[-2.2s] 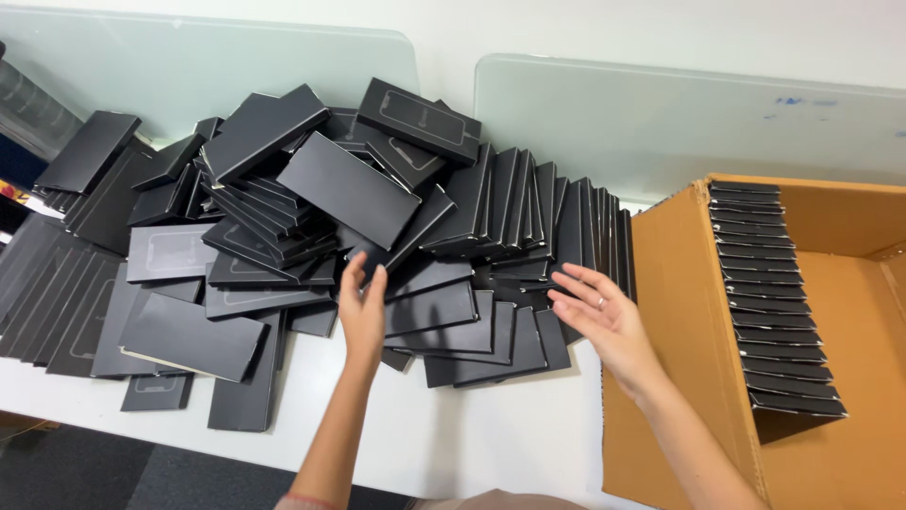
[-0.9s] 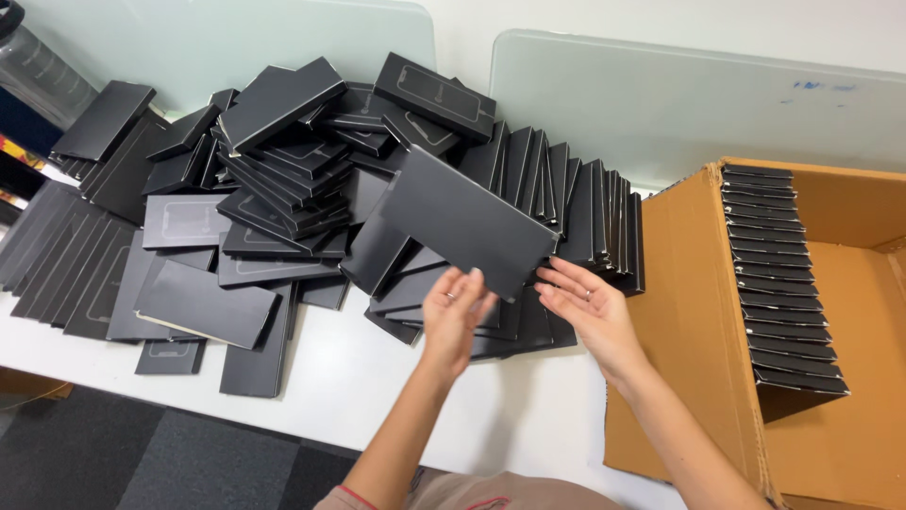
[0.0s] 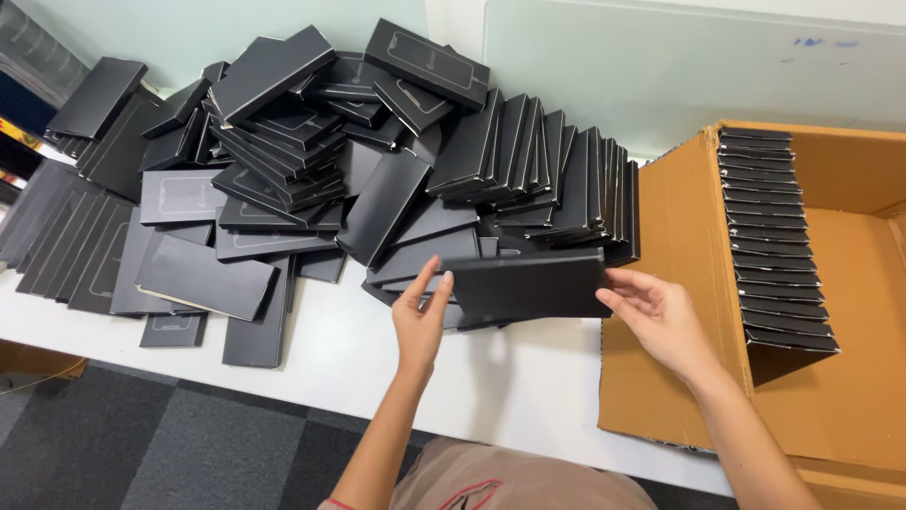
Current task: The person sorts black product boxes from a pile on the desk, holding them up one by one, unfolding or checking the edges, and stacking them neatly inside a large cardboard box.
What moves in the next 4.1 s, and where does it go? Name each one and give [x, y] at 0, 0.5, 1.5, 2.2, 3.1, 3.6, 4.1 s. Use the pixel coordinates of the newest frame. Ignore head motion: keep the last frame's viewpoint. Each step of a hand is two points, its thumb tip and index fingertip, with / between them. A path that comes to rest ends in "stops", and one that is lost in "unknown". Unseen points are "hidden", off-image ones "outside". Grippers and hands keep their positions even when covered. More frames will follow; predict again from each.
flat black product box: [524, 288] [528, 329] stops
left hand: [451, 275]/[437, 256] [536, 336]/[536, 311] [526, 336]/[528, 318] [523, 321]/[523, 313] [519, 327]/[524, 305] [492, 320]/[517, 303] [491, 321]/[516, 305]
right hand: [601, 297]/[604, 275] [549, 333]/[545, 316] [551, 333]/[540, 321] [549, 332]/[561, 293] [554, 323]/[551, 297] [569, 318]/[555, 298] [576, 335]/[551, 330]

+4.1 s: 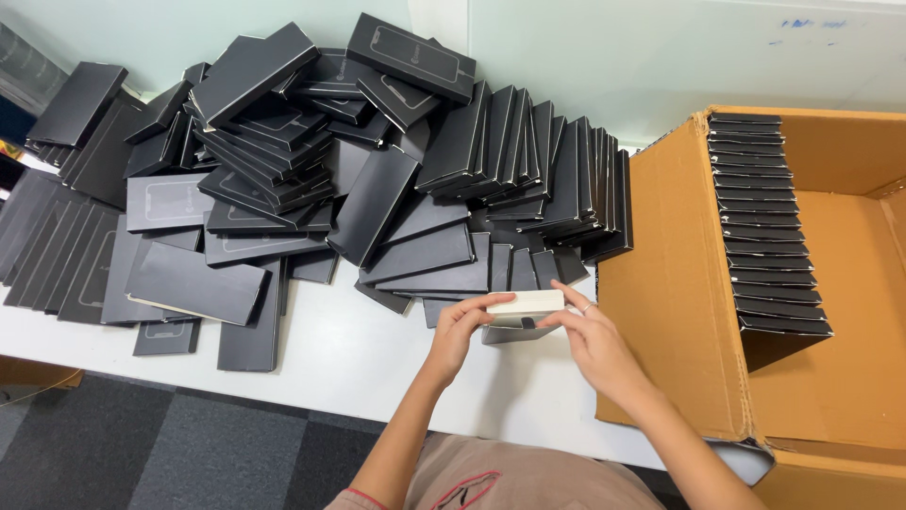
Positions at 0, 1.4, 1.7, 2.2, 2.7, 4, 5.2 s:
left hand: [486, 318]/[510, 300] [477, 308]/[511, 301] [486, 311]/[511, 302] [507, 320]/[505, 295] [527, 331]/[529, 312] [490, 312]/[508, 290] [504, 316]/[508, 300]
right hand: [573, 328]/[547, 324] [570, 307]/[551, 297] [575, 303]/[562, 280] [563, 308]/[556, 283] [561, 308]/[553, 284] [566, 310]/[550, 296] [557, 314]/[546, 303]

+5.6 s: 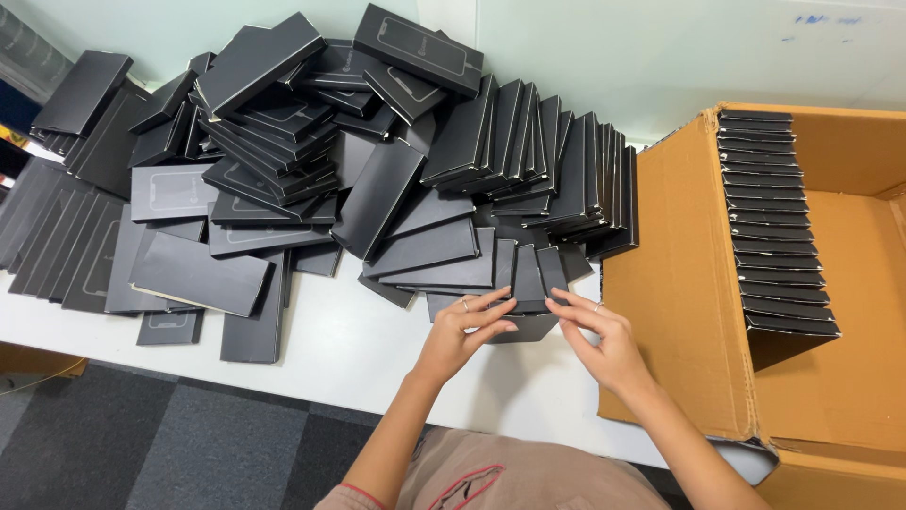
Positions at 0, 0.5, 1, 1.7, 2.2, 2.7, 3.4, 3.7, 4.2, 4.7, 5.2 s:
flat black product box: [527, 322] [540, 315] [729, 296] [863, 368] [760, 347] [766, 344] [791, 344] stops
flat black product box: [378, 198] [378, 198] [378, 198] [378, 198] [378, 198] [378, 198] [378, 198] [378, 198] [378, 198] [454, 174] [525, 287]
left hand: [507, 326]/[513, 306] [511, 317]/[503, 280] [536, 292]/[543, 267] [566, 288]/[574, 270] [576, 296]/[580, 277] [558, 297]/[564, 277] [507, 269]/[501, 243] [472, 225]/[457, 176] [450, 201]/[452, 173] [427, 207]/[446, 195] [494, 289]/[507, 289]
right hand: [565, 323]/[552, 305] [578, 330]/[574, 317] [858, 343]/[866, 341] outside [825, 362]/[821, 350] [806, 356]/[830, 339] [702, 267]/[712, 240] [628, 251]/[633, 221] [614, 249]/[620, 218] [605, 263]/[612, 224] [517, 330]/[535, 215]

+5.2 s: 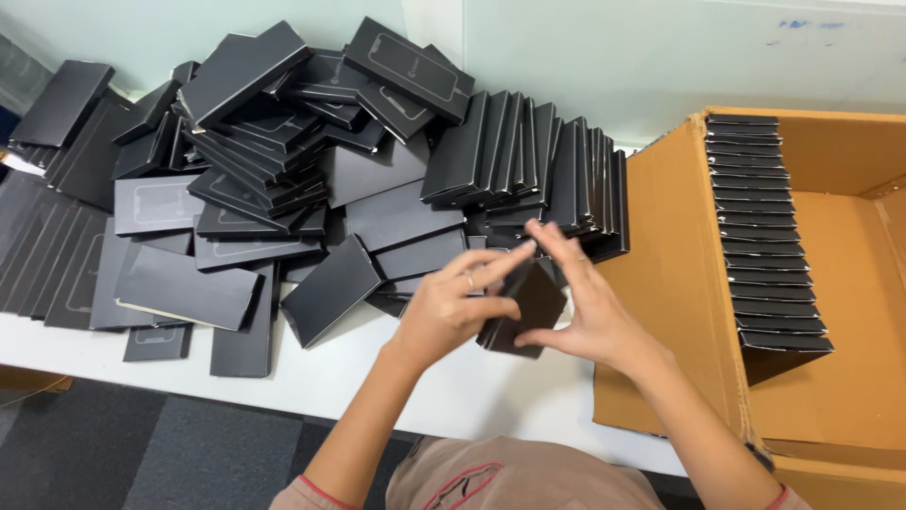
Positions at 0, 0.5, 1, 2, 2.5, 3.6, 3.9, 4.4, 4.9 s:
flat black product box: [524, 300] [507, 331] [516, 331] [514, 332] [509, 326] [517, 323] [518, 323] [516, 322] [508, 321]
left hand: [492, 303]/[505, 303] [498, 321]/[506, 302] [510, 342]/[512, 321] [511, 342]/[508, 319] [499, 311]/[501, 299] [495, 327]/[508, 312] [496, 328]/[510, 311] [496, 327]/[507, 309] [488, 317]/[502, 306]
right hand: [517, 344]/[532, 229] [529, 338]/[522, 311] [540, 339]/[532, 319] [536, 336]/[530, 315] [534, 332]/[537, 294] [553, 317]/[539, 297] [556, 317]/[541, 295] [553, 318]/[538, 294] [548, 318]/[530, 308]

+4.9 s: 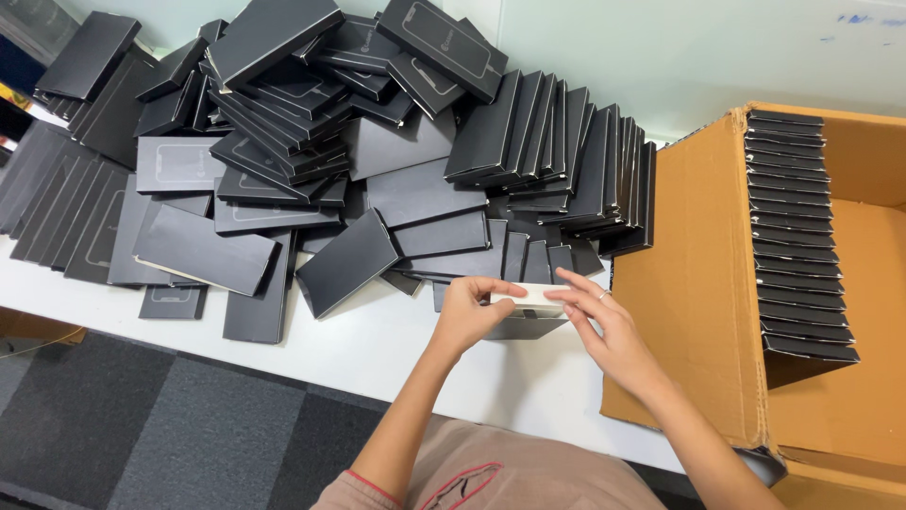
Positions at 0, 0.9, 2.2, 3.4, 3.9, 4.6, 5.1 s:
flat black product box: [527, 310] [528, 311] [526, 317] [525, 328] [526, 332] [529, 333] [652, 300]
left hand: [506, 305]/[521, 294] [491, 304]/[522, 295] [520, 306]/[519, 299] [504, 313]/[501, 298] [509, 320]/[510, 306] [514, 340]/[513, 324] [637, 318]/[634, 300]
right hand: [569, 310]/[551, 298] [572, 313]/[538, 328] [566, 311]/[553, 298] [566, 325]/[557, 313] [565, 329]/[557, 314] [567, 341]/[559, 320] [630, 338]/[712, 285]

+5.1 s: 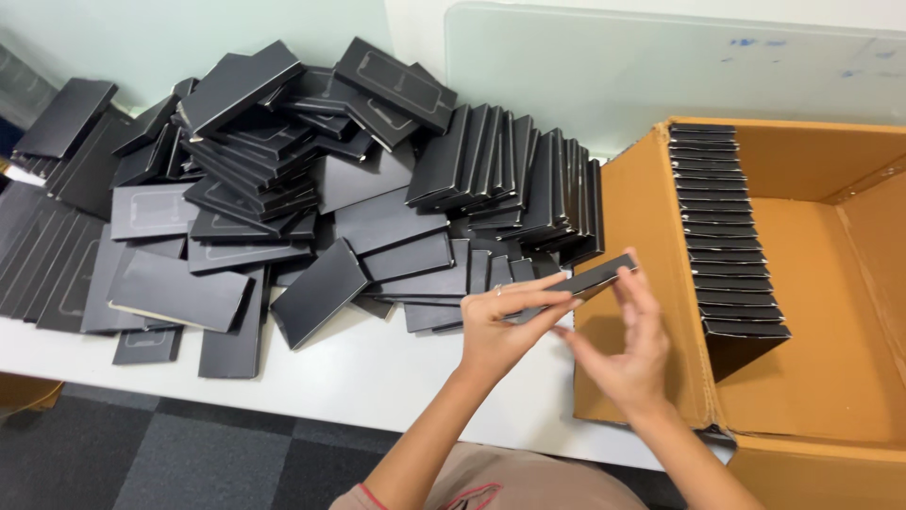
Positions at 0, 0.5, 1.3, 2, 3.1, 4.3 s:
flat black product box: [578, 288] [830, 287] [743, 358] [732, 358] hidden hidden
flat black product box: [320, 292] [320, 292] [320, 292] [320, 292] [333, 298] [366, 302]
left hand: [567, 305]/[562, 289] [787, 311]/[786, 290] [721, 365]/[731, 338] [636, 334]/[634, 300] [304, 338]/[287, 341] [303, 301]/[302, 284]
right hand: [567, 326]/[625, 270] [867, 303]/outside [770, 368]/[782, 340] [763, 345]/[781, 321] [382, 312]/[384, 290] [433, 328]/[452, 296]

